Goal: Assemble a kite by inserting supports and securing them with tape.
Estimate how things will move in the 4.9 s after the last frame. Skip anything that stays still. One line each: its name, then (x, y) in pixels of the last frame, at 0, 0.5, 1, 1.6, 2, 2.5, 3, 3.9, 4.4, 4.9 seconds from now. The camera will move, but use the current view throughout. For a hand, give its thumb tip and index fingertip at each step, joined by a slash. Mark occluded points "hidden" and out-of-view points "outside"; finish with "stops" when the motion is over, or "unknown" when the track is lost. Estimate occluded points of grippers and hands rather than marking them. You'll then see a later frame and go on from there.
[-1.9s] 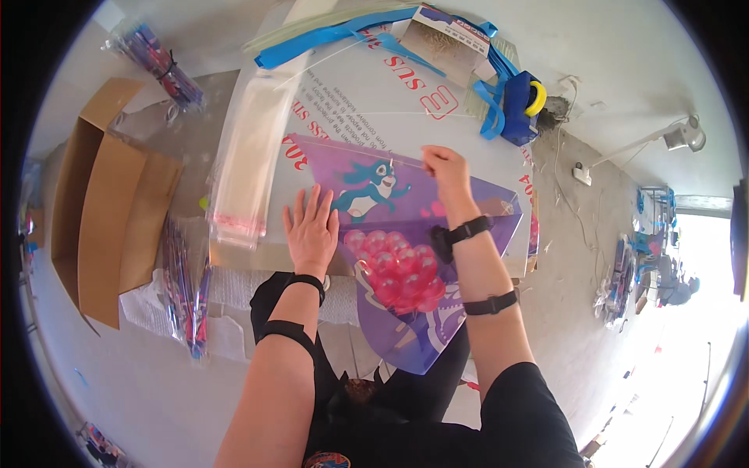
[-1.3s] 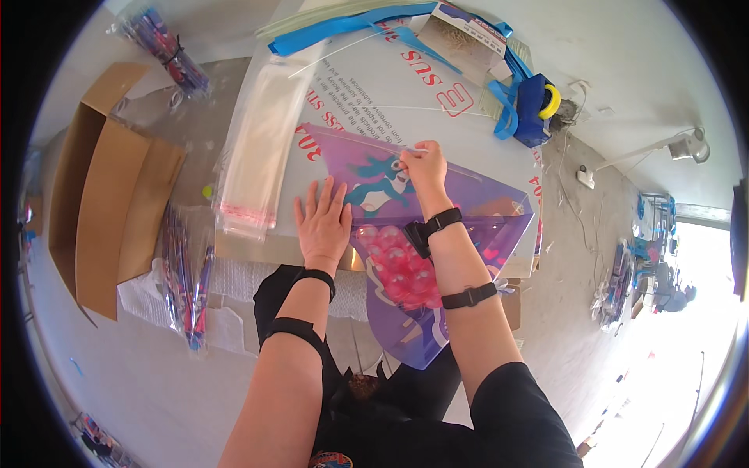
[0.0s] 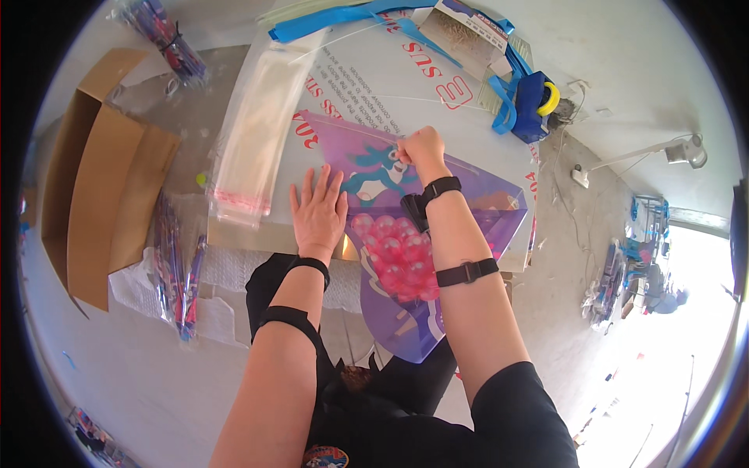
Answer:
purple princess kite: (401, 225) (402, 225) (402, 223) (400, 225) (417, 218) (408, 246) (336, 359) (282, 332) (349, 289) (366, 261)
right hand: (400, 146)/(405, 146) (392, 139)/(401, 149) (394, 147)/(416, 145) (395, 138)/(412, 149) (464, 220)/(486, 213) (460, 263)/(477, 242) outside (380, 358)/(345, 336) (434, 316)/(412, 302) (497, 256)/(496, 250)

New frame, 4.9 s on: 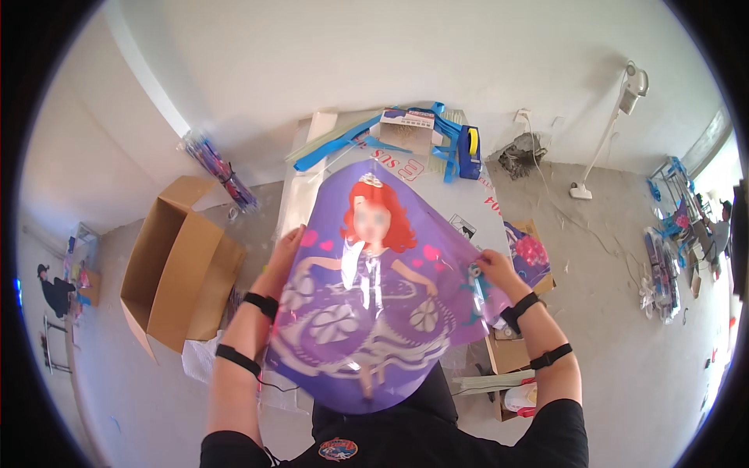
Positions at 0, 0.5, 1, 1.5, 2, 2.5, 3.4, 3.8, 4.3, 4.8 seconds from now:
purple princess kite: (372, 287) (386, 275) (374, 236) (373, 224) (376, 223) (379, 217) stops
left hand: (292, 255)/(299, 259) (319, 235)/(314, 233) (316, 200)/(311, 202) (340, 217)/(338, 203) (355, 247)/(349, 226) (368, 262)/(367, 236) (310, 177)/(310, 173) (297, 180)/(289, 176) (285, 169)/(278, 169) (301, 159)/(296, 158)
right hand: (477, 265)/(477, 262) (477, 244)/(481, 239) (461, 214)/(466, 211) (450, 218)/(453, 200) unknown

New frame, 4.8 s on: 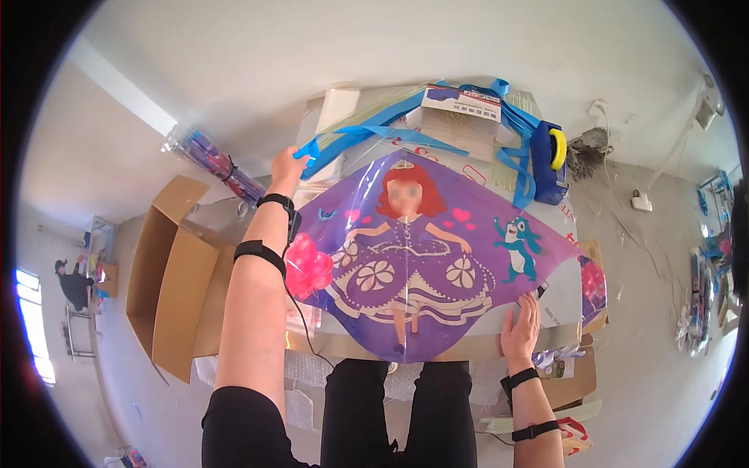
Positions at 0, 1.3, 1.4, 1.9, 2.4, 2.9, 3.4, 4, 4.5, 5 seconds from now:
blue ribbon strips: (339, 140) outside outside outside outside outside outside outside outside outside
left hand: (307, 156)/(300, 154) (303, 440)/(311, 406) (366, 465)/(367, 442) outside (313, 467)/(317, 459) outside outside outside/(384, 461) outside outside

